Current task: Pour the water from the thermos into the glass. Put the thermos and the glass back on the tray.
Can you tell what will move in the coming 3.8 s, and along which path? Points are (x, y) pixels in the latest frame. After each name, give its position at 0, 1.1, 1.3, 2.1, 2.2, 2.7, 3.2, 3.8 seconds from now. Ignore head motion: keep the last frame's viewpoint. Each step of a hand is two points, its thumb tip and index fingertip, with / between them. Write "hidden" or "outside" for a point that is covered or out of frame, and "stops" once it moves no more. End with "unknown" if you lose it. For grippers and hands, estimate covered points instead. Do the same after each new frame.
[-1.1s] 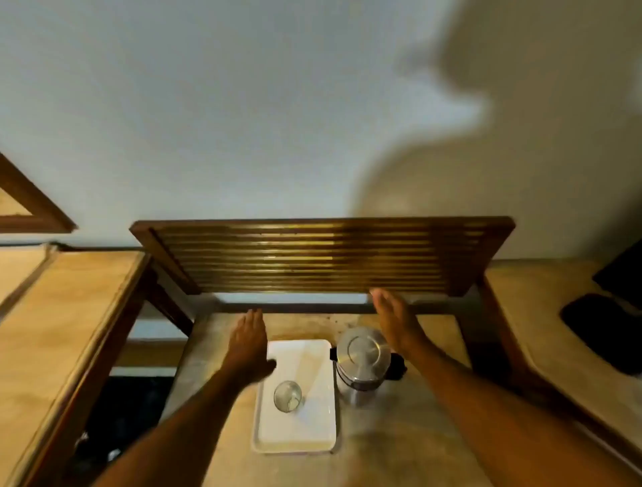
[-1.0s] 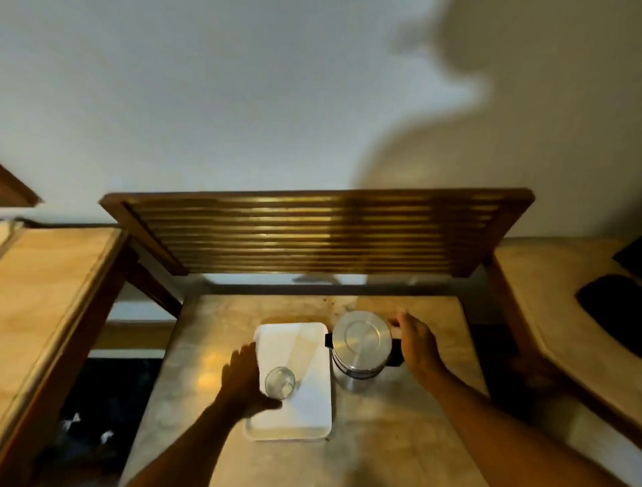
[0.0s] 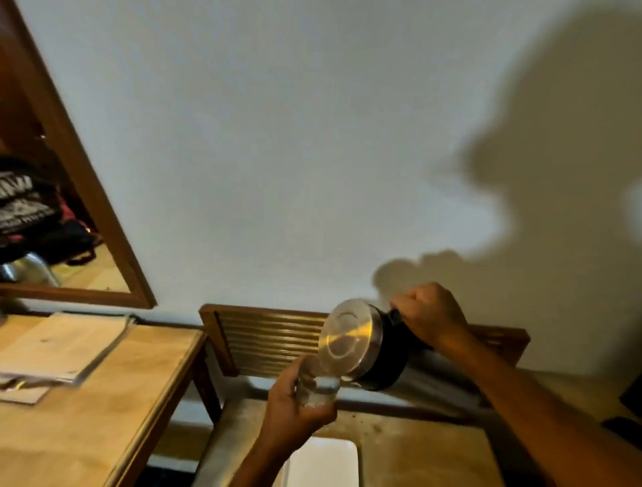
steel thermos with dark blue band: (391, 362) (429, 127) (432, 111) (480, 103) (481, 110) (465, 268) (413, 372) (398, 449)
clear drinking glass: (318, 385) (316, 306) (316, 302) (332, 310) (332, 309) (314, 309) (337, 360) (330, 471)
left hand: (335, 410)/(323, 370) (349, 302)/(324, 255) (349, 302)/(326, 255) (362, 312)/(343, 268) (365, 311)/(343, 264) (340, 312)/(325, 267) (354, 380)/(337, 338) outside/(328, 460)
right hand: (392, 299)/(411, 322) (310, 71)/(366, 61) (307, 54)/(365, 42) (331, 35)/(394, 21) (335, 39)/(398, 30) (446, 138)/(477, 173) (465, 333)/(474, 349) (432, 442)/(433, 454)

